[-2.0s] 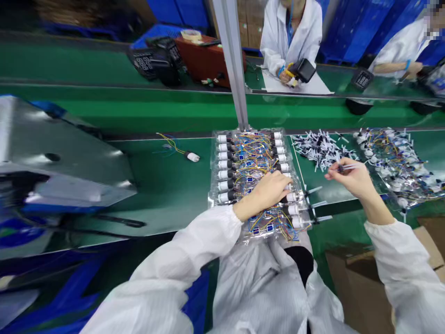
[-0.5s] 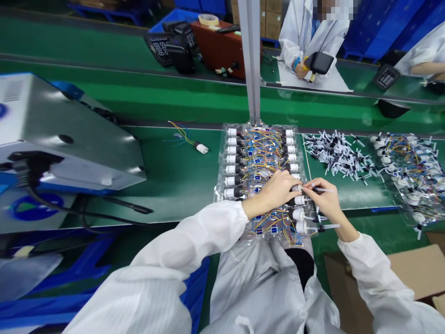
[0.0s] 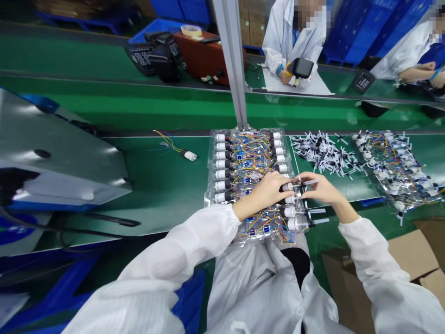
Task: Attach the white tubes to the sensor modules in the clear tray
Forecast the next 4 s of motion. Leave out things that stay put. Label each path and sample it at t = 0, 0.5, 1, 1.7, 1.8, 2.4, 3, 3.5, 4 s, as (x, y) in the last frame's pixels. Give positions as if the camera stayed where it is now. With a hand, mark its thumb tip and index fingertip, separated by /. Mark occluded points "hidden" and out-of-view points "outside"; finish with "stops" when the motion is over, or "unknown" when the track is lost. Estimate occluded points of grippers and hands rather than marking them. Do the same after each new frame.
white tube with black connector: (307, 184) (308, 195) stops
white tube with black connector: hidden (319, 167) (311, 162) (301, 174) (301, 174) (299, 175) (299, 175) (303, 171) (303, 171)
left hand: (295, 193)/(294, 184) (287, 180)/(289, 177) (286, 181)/(289, 172) (288, 179)/(288, 173) (288, 179)/(288, 173) (287, 179)/(289, 174) (287, 179)/(289, 172) (291, 174)/(287, 169) (284, 170)/(285, 167)
right hand: (301, 193)/(298, 179) (319, 169)/(322, 172) (300, 167)/(308, 162) (289, 172)/(296, 174) (289, 172)/(296, 174) (289, 175)/(293, 175) (288, 176)/(293, 176) (319, 168)/(319, 169) (320, 174)/(324, 171)

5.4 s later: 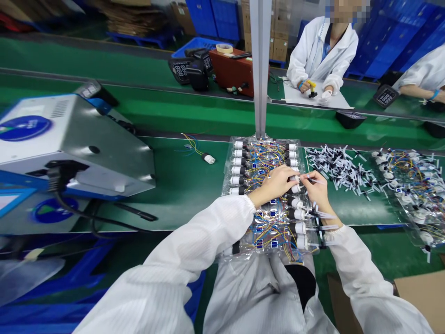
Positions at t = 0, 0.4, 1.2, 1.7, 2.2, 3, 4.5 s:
white tube with black connector: hidden hidden hidden hidden (323, 179) (318, 147) (312, 165)
left hand: (298, 181)/(300, 176) (298, 181)/(300, 175) (299, 181)/(300, 178) (301, 181)/(301, 176) (294, 172)/(299, 172) (295, 171)/(298, 166) (297, 172)/(298, 166)
right hand: (301, 177)/(306, 180) (302, 177)/(309, 180) (300, 177)/(305, 180) (311, 179)/(310, 169) (322, 185)/(321, 178) (315, 151)/(316, 146) (304, 165)/(307, 164)

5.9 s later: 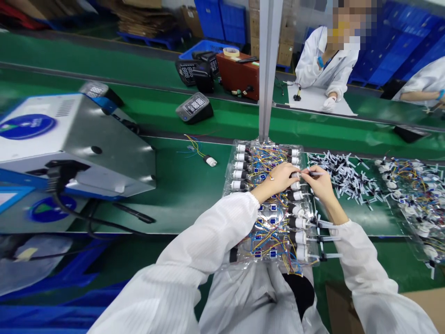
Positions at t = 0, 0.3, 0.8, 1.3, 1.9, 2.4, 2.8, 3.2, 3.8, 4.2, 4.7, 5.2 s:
white tube with black connector: hidden hidden hidden hidden (331, 202) (362, 187) (358, 180) (311, 152) (307, 166) stops
left hand: (300, 177)/(302, 171) (301, 178)/(302, 172) (302, 179)/(303, 172) (298, 170)/(299, 170) (296, 170)/(298, 170) (297, 171)/(298, 170) (296, 172)/(298, 168) stops
right hand: (302, 173)/(305, 173) (302, 173)/(306, 173) (317, 174)/(318, 165) (338, 200)/(340, 201) (330, 205)/(334, 206) (359, 189)/(358, 194) (347, 184)/(354, 182) (306, 155)/(304, 154) (298, 165)/(300, 165) stops

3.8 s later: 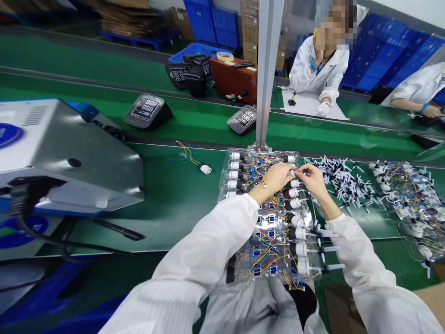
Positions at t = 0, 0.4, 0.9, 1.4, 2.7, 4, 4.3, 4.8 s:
white tube with black connector: hidden hidden hidden hidden (353, 206) (304, 161) stops
left hand: (294, 177)/(295, 170) (294, 177)/(295, 173) (295, 177)/(296, 173) (296, 177)/(297, 172) (292, 171)/(296, 170) (294, 167)/(293, 163) (294, 167)/(294, 161) (294, 169)/(293, 164)
right hand: (296, 172)/(297, 171) (296, 173)/(297, 174) (297, 174)/(298, 173) (298, 173)/(299, 173) (355, 212)/(352, 202) (294, 163)/(300, 163) stops

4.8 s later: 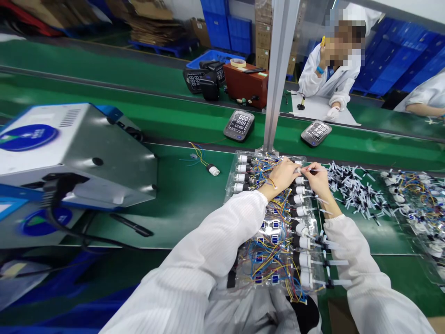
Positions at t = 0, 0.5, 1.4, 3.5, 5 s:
white tube with black connector: hidden hidden (346, 201) (312, 157) (310, 162)
left hand: (301, 175)/(300, 170) (302, 175)/(301, 172) (304, 168)/(303, 167) (300, 164)/(299, 162) (299, 166)/(299, 162)
right hand: (301, 170)/(308, 171) (302, 171)/(307, 171) (346, 201)/(343, 201) (303, 157)/(305, 157) (301, 161)/(304, 163)

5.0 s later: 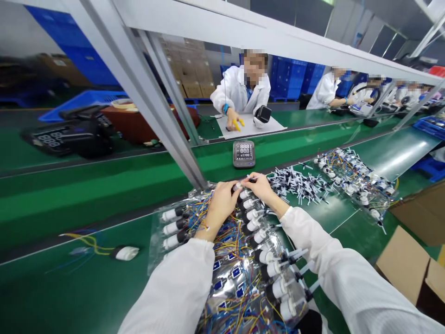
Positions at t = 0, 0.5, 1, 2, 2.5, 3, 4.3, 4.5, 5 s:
white tube with black connector: hidden hidden hidden hidden (293, 199) (287, 201) outside outside outside
left hand: (241, 188)/(241, 183) (241, 188)/(242, 184) (242, 188)/(242, 183) (241, 187)/(242, 183) (243, 184)/(240, 179) (234, 225)/(242, 209) outside outside outside
right hand: (240, 183)/(246, 182) (240, 183)/(244, 185) (242, 184)/(245, 183) (241, 184)/(245, 183) (291, 200)/(293, 198) (290, 204)/(290, 204) outside outside outside

